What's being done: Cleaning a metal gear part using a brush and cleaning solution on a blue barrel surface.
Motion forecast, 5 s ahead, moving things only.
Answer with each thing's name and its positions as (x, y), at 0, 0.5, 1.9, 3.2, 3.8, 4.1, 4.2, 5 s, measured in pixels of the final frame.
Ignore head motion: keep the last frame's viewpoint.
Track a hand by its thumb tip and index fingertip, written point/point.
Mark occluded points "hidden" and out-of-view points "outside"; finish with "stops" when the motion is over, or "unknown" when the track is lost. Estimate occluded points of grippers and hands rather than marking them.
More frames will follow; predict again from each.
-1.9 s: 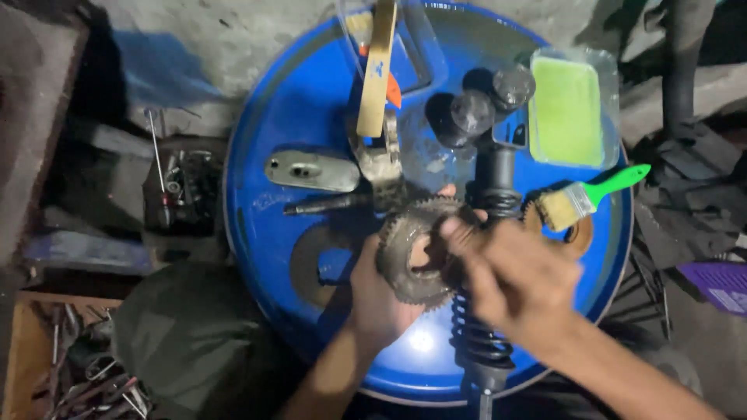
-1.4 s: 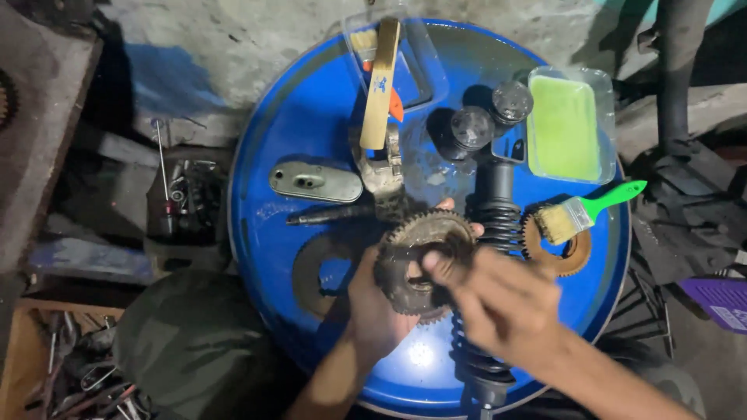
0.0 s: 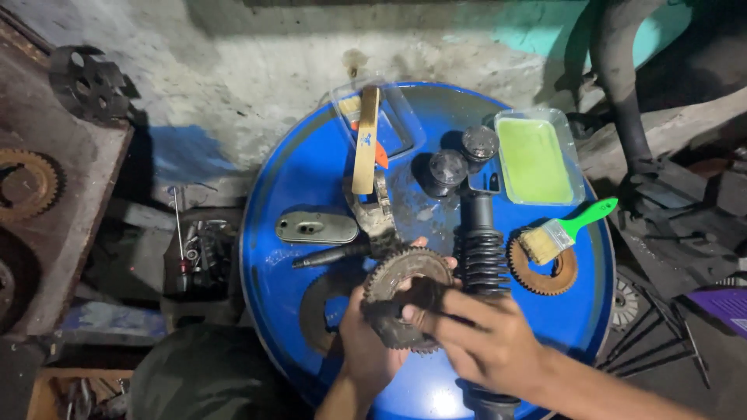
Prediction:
dark steel gear: (409, 297) (408, 295) (415, 284) (414, 288) (408, 281) (414, 284) (415, 287) (407, 280)
small black scrub brush: (404, 310) (409, 295) (451, 244) (438, 260) (556, 171) (561, 168) (560, 155) (404, 274)
left hand: (372, 278)/(420, 244) (383, 270)/(428, 245) (373, 260)/(423, 234) (371, 276)/(425, 232) (360, 258)/(411, 221) (364, 268)/(411, 219) (361, 265)/(414, 220) (356, 284)/(412, 225)
right hand: (445, 318)/(412, 310) (440, 304)/(414, 294) (464, 256)/(447, 231) (447, 277)/(429, 270) (572, 182)/(566, 163) (577, 180)/(575, 160) (577, 171)/(570, 152) (430, 299)/(399, 275)

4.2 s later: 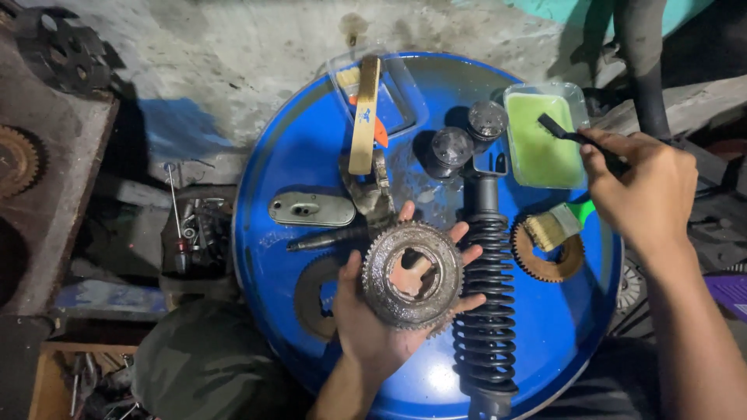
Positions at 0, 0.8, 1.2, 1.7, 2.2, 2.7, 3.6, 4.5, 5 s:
dark steel gear: (412, 275) (403, 268) (403, 273) (405, 272) (402, 274) (403, 272) (406, 273) (395, 270) (406, 268)
small black scrub brush: (574, 136) (400, 262) (417, 228) (410, 241) (423, 229) (419, 258) (569, 159) (403, 256) (394, 272)
left hand: (355, 252)/(413, 204) (349, 272)/(411, 209) (361, 262)/(409, 226) (360, 266)/(416, 211) (354, 267)/(403, 236) (356, 263)/(407, 216) (352, 249)/(427, 215) (354, 264)/(406, 205) (360, 259)/(414, 230)
right hand: (592, 154)/(586, 133) (426, 290)/(395, 264) (454, 262)/(430, 222) (453, 275)/(422, 242) (456, 265)/(434, 221) (440, 278)/(408, 246) (581, 172)/(568, 150) (431, 281)/(399, 252) (428, 304)/(393, 261)

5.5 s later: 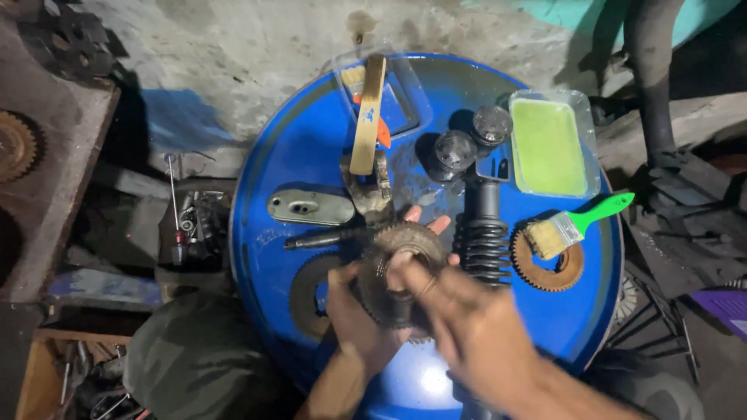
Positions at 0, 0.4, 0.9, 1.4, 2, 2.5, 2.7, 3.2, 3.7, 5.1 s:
small black scrub brush: (402, 264) (409, 243) (410, 241) (410, 245) (411, 257) (406, 246) (417, 236) (417, 241) (423, 246) (590, 175)
left hand: (358, 262)/(417, 210) (356, 259)/(413, 211) (355, 260)/(407, 227) (354, 260)/(413, 221) (358, 264)/(415, 223) (354, 261)/(407, 211) (357, 262)/(418, 209) (355, 266)/(414, 215) (354, 267)/(398, 233) (362, 252)/(418, 198)
right hand: (433, 302)/(406, 257) (443, 281)/(420, 236) (442, 283)/(422, 237) (446, 283)/(414, 243) (437, 296)/(411, 254) (433, 281)/(409, 244) (452, 272)/(426, 232) (443, 273)/(421, 235) (460, 273)/(426, 239) (608, 193)/(600, 162)

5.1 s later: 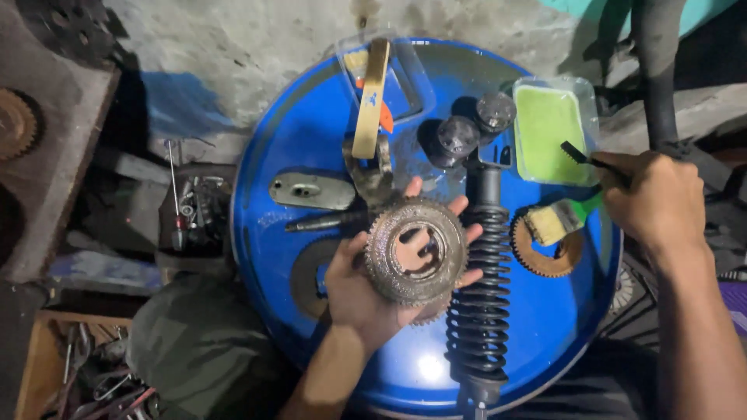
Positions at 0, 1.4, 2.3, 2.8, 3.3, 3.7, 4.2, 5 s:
dark steel gear: (416, 252) (412, 260) (414, 259) (411, 256) (404, 255) (410, 254) (407, 257) (400, 266)
small black scrub brush: (592, 162) (410, 253) (447, 222) (420, 238) (425, 219) (419, 224) (422, 217) (424, 215)
left hand: (363, 234)/(420, 182) (371, 247)/(421, 193) (373, 236)/(436, 197) (367, 235)/(425, 193) (347, 224)/(420, 194) (374, 242)/(407, 231) (373, 249)/(397, 257) (367, 263)/(394, 247)
right hand: (609, 180)/(603, 149) (436, 279)/(413, 245) (464, 244)/(448, 213) (442, 256)/(413, 244) (455, 237)/(425, 217) (463, 251)/(419, 221) (450, 243)/(428, 214) (470, 230)/(423, 220)

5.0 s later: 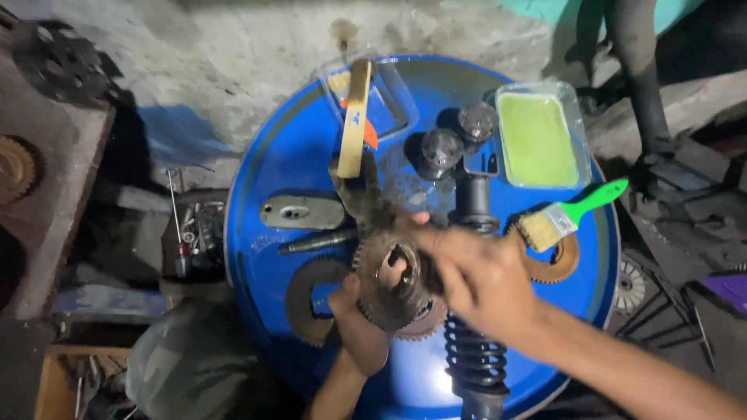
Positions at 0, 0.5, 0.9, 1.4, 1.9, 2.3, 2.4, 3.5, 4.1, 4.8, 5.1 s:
dark steel gear: (391, 278) (392, 276) (396, 276) (395, 273) (395, 276) (394, 276) (396, 277) (401, 264) (404, 264) (392, 264) (393, 265)
small black scrub brush: (404, 226) (402, 221) (381, 271) (375, 275) (391, 240) (404, 214) (405, 221) (561, 154) (490, 155) (376, 269) (385, 265)
left hand: (358, 276)/(385, 258) (364, 285)/(388, 268) (345, 279)/(389, 262) (354, 264)/(401, 244) (359, 269)/(397, 259) (348, 267)/(394, 250) (354, 268)/(393, 250) (343, 247)/(412, 207) (363, 259)/(412, 208) (357, 262)/(398, 217) (359, 270)/(408, 232)
right hand: (450, 240)/(403, 232) (437, 241)/(404, 227) (424, 287)/(386, 265) (418, 302)/(380, 271) (428, 258)/(396, 235) (440, 238)/(412, 210) (442, 244)/(413, 215) (573, 169)/(559, 151) (506, 174)/(487, 149) (428, 276)/(387, 259) (418, 289)/(392, 259)

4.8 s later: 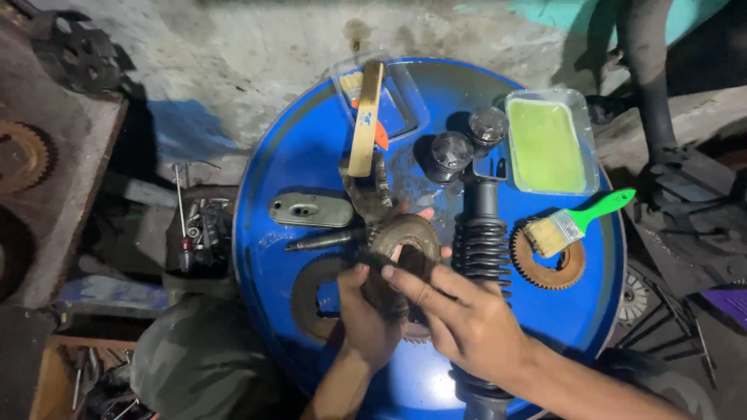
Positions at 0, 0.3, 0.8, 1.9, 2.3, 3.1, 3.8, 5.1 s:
dark steel gear: (402, 266) (402, 268) (400, 268) (411, 278) (407, 276) (404, 271) (403, 281) (410, 275)
small black scrub brush: (386, 271) (397, 266) (392, 267) (419, 236) (406, 263) (391, 274) (439, 211) (426, 221)
left hand: (368, 263)/(408, 220) (369, 272)/(417, 235) (366, 267)/(406, 217) (370, 281)/(406, 269) (365, 280)/(401, 280) (364, 271)/(413, 226) (360, 284)/(401, 258) (371, 276)/(415, 253)
right hand: (438, 279)/(398, 261) (429, 291)/(404, 261) (419, 291)/(393, 264) (445, 269)/(417, 247) (441, 280)/(410, 257) (426, 298)/(399, 270) (455, 235)/(442, 206) (453, 246)/(432, 222)

